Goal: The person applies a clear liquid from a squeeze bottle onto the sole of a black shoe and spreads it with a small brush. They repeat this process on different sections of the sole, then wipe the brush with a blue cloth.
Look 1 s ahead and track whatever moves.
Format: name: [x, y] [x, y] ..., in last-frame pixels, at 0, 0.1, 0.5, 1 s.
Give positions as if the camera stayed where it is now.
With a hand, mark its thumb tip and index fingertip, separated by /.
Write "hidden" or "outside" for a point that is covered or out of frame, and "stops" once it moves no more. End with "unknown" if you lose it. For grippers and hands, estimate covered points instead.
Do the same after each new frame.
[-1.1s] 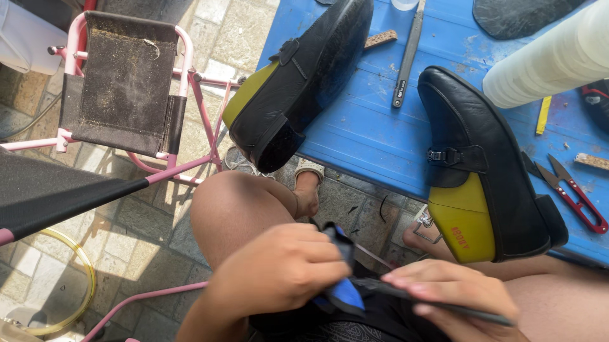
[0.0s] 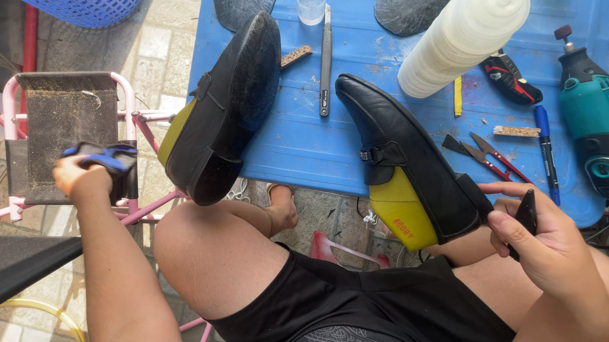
blue and black glove-like cloth: [103, 160] [110, 161] [105, 160] [121, 167]
flat black rubber sole piece: [524, 220] [525, 218] [509, 220] [488, 229]
left hand: [95, 164]/[79, 147] [111, 162]/[99, 138] [79, 150]/[59, 127] [360, 176]/[334, 130]
right hand: [497, 219]/[485, 192] [494, 220]/[485, 195] [484, 212]/[468, 187] [463, 212]/[450, 184]

